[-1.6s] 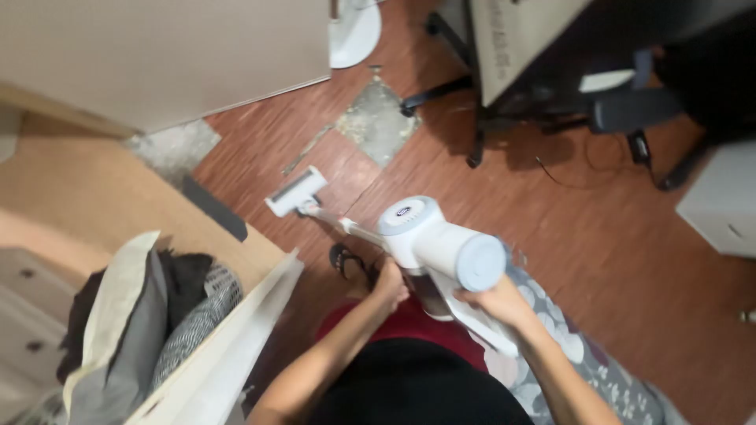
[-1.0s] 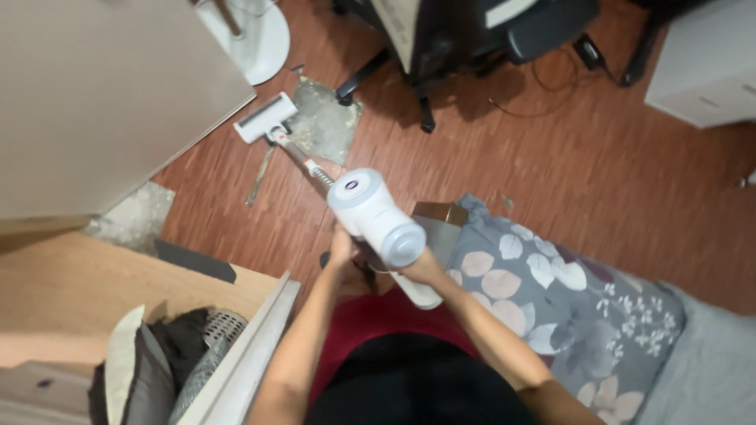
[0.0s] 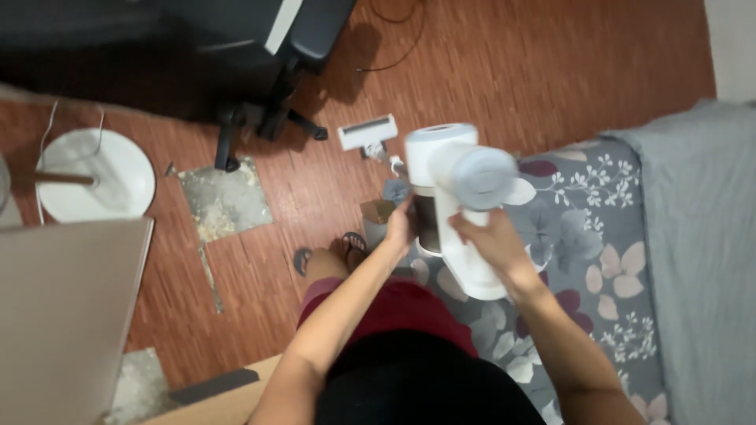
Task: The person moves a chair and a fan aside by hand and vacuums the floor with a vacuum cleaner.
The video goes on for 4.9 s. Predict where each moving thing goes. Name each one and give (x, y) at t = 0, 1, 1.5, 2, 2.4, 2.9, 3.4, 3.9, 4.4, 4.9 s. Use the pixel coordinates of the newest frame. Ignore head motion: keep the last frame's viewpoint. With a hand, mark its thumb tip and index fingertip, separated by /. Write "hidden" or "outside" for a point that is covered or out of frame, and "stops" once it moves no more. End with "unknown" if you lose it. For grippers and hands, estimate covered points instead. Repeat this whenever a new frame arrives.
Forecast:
white cordless stick vacuum: (444, 175) (381, 176) (360, 94) (393, 81) (381, 186) (360, 257) (216, 279) (147, 277) (174, 213) (189, 195)
left hand: (409, 193)/(426, 194) (348, 166)/(368, 173) (307, 166)/(317, 174) (285, 180)/(297, 185) (335, 195)/(346, 201) (363, 249)/(381, 244) (214, 271)/(231, 251) (142, 263)/(161, 246) (212, 207)/(231, 202) (189, 181)/(207, 179)
right hand: (450, 219)/(454, 214) (363, 213)/(368, 219) (344, 140)/(353, 129) (378, 123)/(392, 113) (369, 257)/(375, 250) (393, 347)/(389, 339) (245, 352)/(246, 345) (119, 375)/(92, 354) (174, 289)/(185, 280) (201, 138)/(210, 129)

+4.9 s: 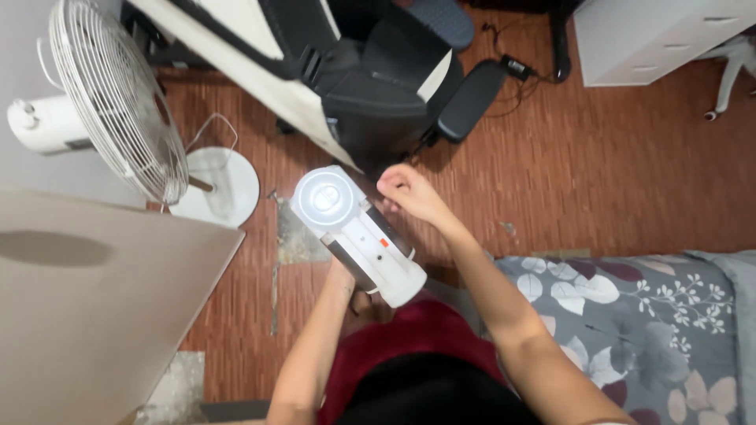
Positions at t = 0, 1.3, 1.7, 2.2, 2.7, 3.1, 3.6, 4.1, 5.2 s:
white cordless stick vacuum: (348, 227) (378, 206) (303, 240) (200, 215) (203, 164) (180, 114) (209, 92) (271, 85) (277, 75)
black and cream gaming chair: (348, 77) (319, 43) (308, 57) (308, 47) (288, 23) (315, 28) (352, 31) (450, 33) (391, 68)
left hand: (352, 216)/(367, 217) (393, 225)/(372, 216) (320, 247)/(318, 243) (194, 228)/(197, 205) (198, 170)/(207, 159) (171, 109)/(183, 103) (201, 85)/(214, 81) (282, 81)/(288, 83) (286, 84)/(296, 76)
right hand: (381, 187)/(382, 180) (382, 147)/(395, 102) (331, 148)/(328, 137) (312, 161)/(330, 161) (329, 141)/(291, 123) (336, 123)/(307, 86) (360, 106)/(328, 67) (433, 102)/(395, 69) (312, 72)/(296, 80)

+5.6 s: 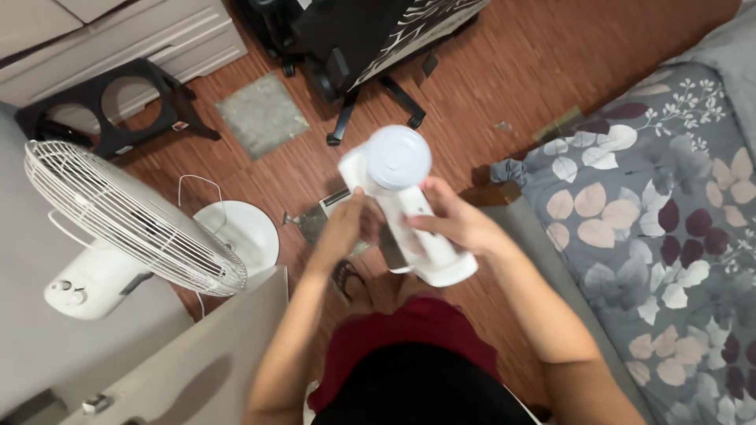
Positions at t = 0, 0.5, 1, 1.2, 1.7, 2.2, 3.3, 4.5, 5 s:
white cordless stick vacuum: (390, 198) (400, 224) (340, 168) (302, 149) (347, 188) (479, 237) (428, 221) (546, 271) (534, 224)
left hand: (357, 189)/(379, 219) (375, 239)/(398, 232) (341, 262)/(349, 259) (318, 274)/(335, 262) (332, 286)/(342, 278) (446, 254)/(462, 263) (410, 251)/(416, 249) (516, 247)/(520, 244) (479, 231)/(475, 225)
right hand: (413, 221)/(411, 189) (459, 277)/(446, 261) (360, 212)/(364, 206) (329, 194)/(333, 181) (364, 233)/(372, 235) (524, 291)/(526, 288) (453, 263)/(441, 250) (545, 302)/(549, 305) (500, 257)/(500, 255)

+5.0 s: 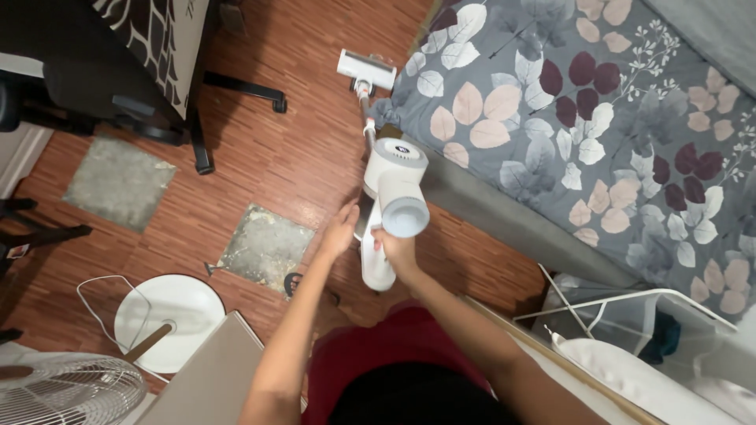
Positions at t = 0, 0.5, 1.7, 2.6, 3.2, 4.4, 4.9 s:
white cordless stick vacuum: (393, 179) (399, 234) (383, 230) (222, 306) outside (173, 317) (290, 240)
cream door with metal knob: (213, 378) (213, 378) (213, 378) (213, 378) outside outside outside
left hand: (354, 209)/(355, 201) (354, 239)/(375, 222) (337, 230)/(356, 216) (209, 327)/(202, 309) outside/(172, 404) (285, 317)/(273, 308) (326, 233)/(301, 222)
right hand: (376, 232)/(376, 229) (453, 310)/(442, 289) (460, 268)/(457, 265) (278, 338)/(253, 324) outside (218, 297)/(213, 296) (322, 173)/(320, 195)

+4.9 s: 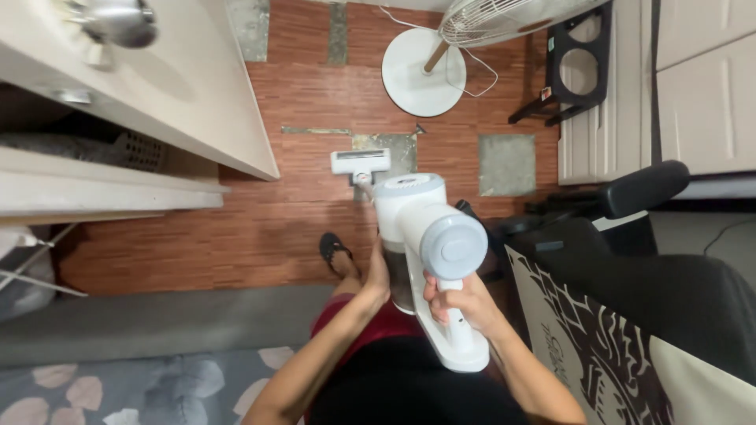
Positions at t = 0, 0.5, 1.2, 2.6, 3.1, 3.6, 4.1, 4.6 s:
white cordless stick vacuum: (416, 222) (336, 246) (347, 180) (363, 91) (329, 146) (312, 128) (350, 142) (342, 122)
left hand: (379, 234)/(401, 229) (341, 240)/(366, 230) (313, 202)/(323, 196) (275, 188)/(292, 193) (296, 164)/(320, 170) (267, 149)/(291, 146) (312, 192)/(323, 194) (291, 194)/(302, 193)
right hand: (442, 304)/(431, 284) (396, 303)/(370, 293) (358, 232)/(358, 228) (370, 122)/(369, 125) (343, 208)/(345, 187) (323, 175)/(327, 158) (346, 196)/(353, 195) (335, 162)/(342, 162)

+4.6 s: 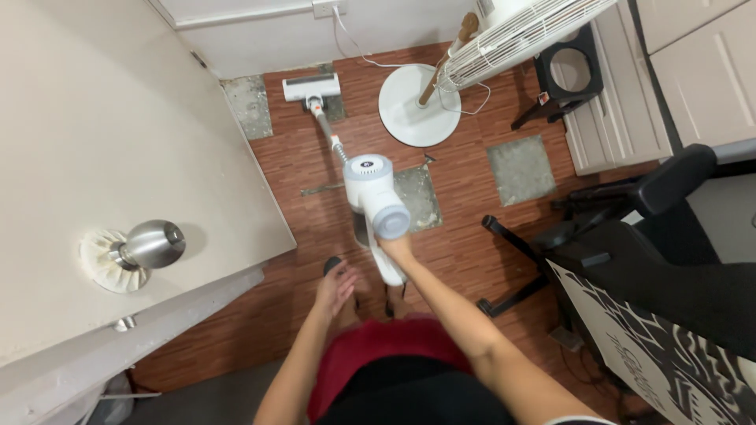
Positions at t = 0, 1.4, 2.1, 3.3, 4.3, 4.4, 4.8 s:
white cordless stick vacuum: (371, 192) (406, 197) (399, 191) (541, 155) (582, 48) (583, 54) (586, 52)
white pedestal fan: (508, 35) (508, 35) (508, 35) (508, 35) (530, 7) outside outside
left hand: (338, 267)/(346, 262) (364, 205)/(375, 204) (335, 239)/(349, 241) (433, 172)/(438, 175) (447, 30)/(455, 47) (456, 12)/(466, 32) outside
right hand: (373, 231)/(379, 228) (403, 237)/(405, 238) (395, 240)/(399, 240) (509, 192)/(511, 192) (556, 68)/(560, 74) (554, 73)/(557, 78) (545, 65)/(544, 72)

